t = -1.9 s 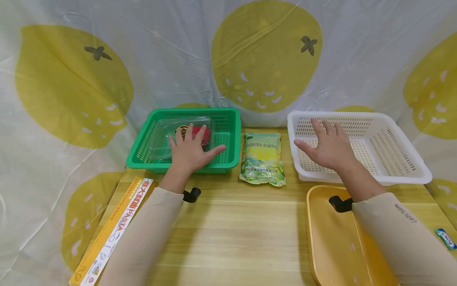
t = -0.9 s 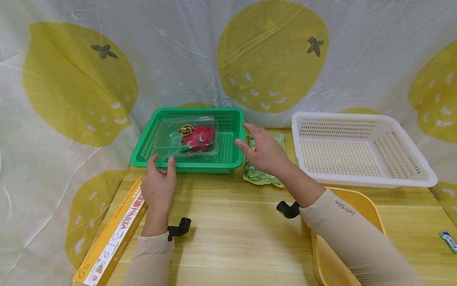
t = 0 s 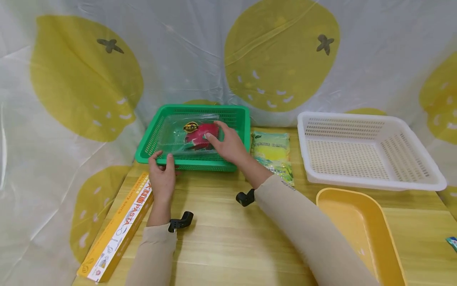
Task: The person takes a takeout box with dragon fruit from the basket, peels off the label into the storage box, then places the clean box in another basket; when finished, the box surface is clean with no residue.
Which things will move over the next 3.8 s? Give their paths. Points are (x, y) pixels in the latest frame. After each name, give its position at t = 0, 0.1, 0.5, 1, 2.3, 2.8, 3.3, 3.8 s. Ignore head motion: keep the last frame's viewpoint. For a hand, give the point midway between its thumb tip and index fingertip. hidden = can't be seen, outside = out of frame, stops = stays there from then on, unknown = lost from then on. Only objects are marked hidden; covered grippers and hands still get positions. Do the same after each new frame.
clear takeout box with dragon fruit: (189, 133) (189, 133) (189, 134) (189, 134) (196, 127) (205, 126) (224, 138) (242, 167)
black and gold label sticker: (191, 126) (191, 126) (191, 127) (190, 127) (198, 119) (207, 116) (224, 128) (244, 158)
right hand: (205, 128) (205, 127) (204, 127) (205, 130) (214, 123) (227, 122) (251, 135) (274, 166)

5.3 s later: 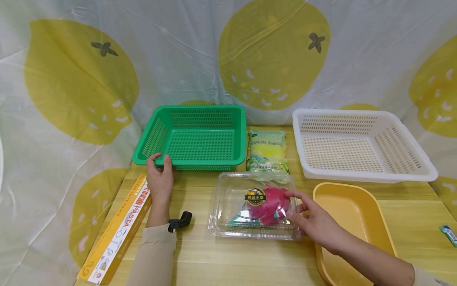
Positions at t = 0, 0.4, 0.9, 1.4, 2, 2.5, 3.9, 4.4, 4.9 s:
left hand: (159, 154) (159, 154) (161, 152) (188, 159) (224, 176) (232, 175) (236, 178) (236, 178) unknown
right hand: (281, 205) (282, 208) (287, 194) (277, 180) (257, 184) (252, 190) (257, 193) stops

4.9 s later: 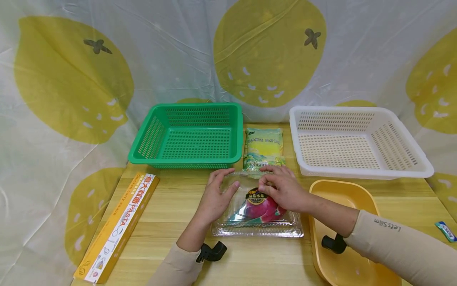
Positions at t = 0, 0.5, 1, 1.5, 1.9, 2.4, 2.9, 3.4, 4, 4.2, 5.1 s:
black and gold label sticker: (256, 195) (256, 196) (258, 196) (259, 196) (266, 186) (298, 184) (326, 188) (348, 194) (348, 196) (348, 194) (347, 205)
right hand: (256, 191) (256, 191) (257, 190) (260, 190) (268, 181) (302, 183) (330, 189) (353, 193) (355, 198) (356, 198) (377, 170)

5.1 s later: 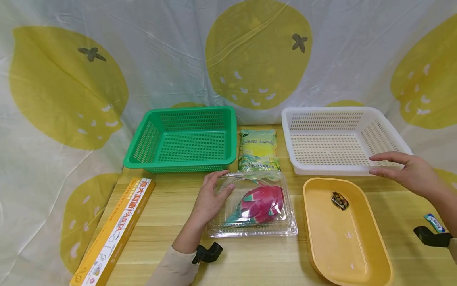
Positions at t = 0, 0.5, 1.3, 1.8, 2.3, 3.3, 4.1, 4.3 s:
clear takeout box with dragon fruit: (253, 203) (253, 204) (252, 204) (249, 203) (251, 185) (292, 136) (328, 134) (328, 134)
left hand: (227, 179) (224, 178) (216, 179) (211, 177) (207, 158) (255, 107) (299, 102) (305, 106)

